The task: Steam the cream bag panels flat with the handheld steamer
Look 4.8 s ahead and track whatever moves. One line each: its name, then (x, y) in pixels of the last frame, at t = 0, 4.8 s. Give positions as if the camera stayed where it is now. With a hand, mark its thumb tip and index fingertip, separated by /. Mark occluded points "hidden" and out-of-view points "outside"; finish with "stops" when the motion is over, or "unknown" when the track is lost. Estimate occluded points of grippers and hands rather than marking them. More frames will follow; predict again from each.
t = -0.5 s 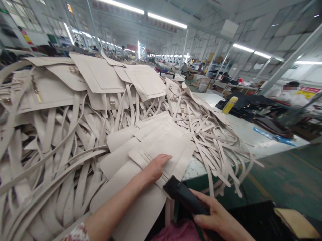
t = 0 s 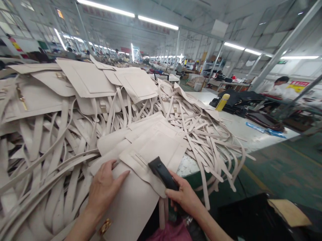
black handheld steamer: (165, 177) (157, 167)
cream bag panel with straps: (138, 181) (130, 170)
left hand: (126, 169)/(118, 161) (145, 207)/(151, 206)
right hand: (169, 193)/(165, 170) (158, 180)/(162, 161)

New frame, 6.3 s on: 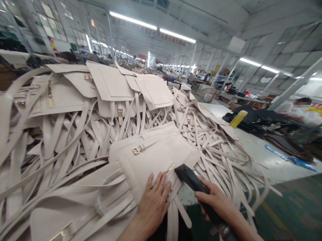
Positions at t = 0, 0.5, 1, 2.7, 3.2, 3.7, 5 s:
black handheld steamer: (193, 183) (191, 178) (176, 158) hidden hidden hidden (178, 160)
cream bag panel with straps: (138, 179) (137, 180) (136, 189) (163, 145) (160, 147) (157, 155) (151, 160)
left hand: (172, 201)/(173, 183) (164, 207)/(172, 190) (165, 218)/(170, 205) (154, 147)/(156, 142) (156, 146)/(161, 142) (161, 145)/(159, 148) (166, 153)/(166, 153)
right hand: (195, 192)/(193, 176) (194, 187)/(192, 174) (174, 159)/(174, 157) unknown

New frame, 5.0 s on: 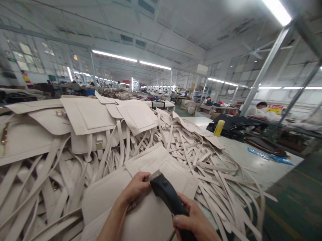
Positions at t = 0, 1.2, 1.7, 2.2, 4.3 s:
black handheld steamer: (168, 194) hidden hidden outside outside
cream bag panel with straps: (138, 201) hidden (134, 177) (116, 222) (127, 229)

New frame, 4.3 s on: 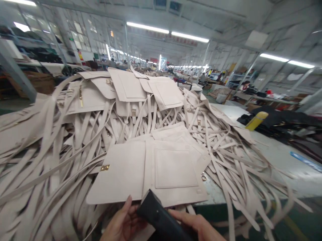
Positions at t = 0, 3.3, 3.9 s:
black handheld steamer: (160, 218) (220, 195) (217, 185)
cream bag panel with straps: (148, 173) (205, 100) (205, 100)
cream bag panel with straps: (194, 147) (156, 171) (151, 173)
left hand: (133, 196)/(148, 206) (206, 188)/(201, 168) (184, 194)/(193, 179)
right hand: outside/(159, 215) (223, 211)/(227, 198) (220, 196)/(221, 183)

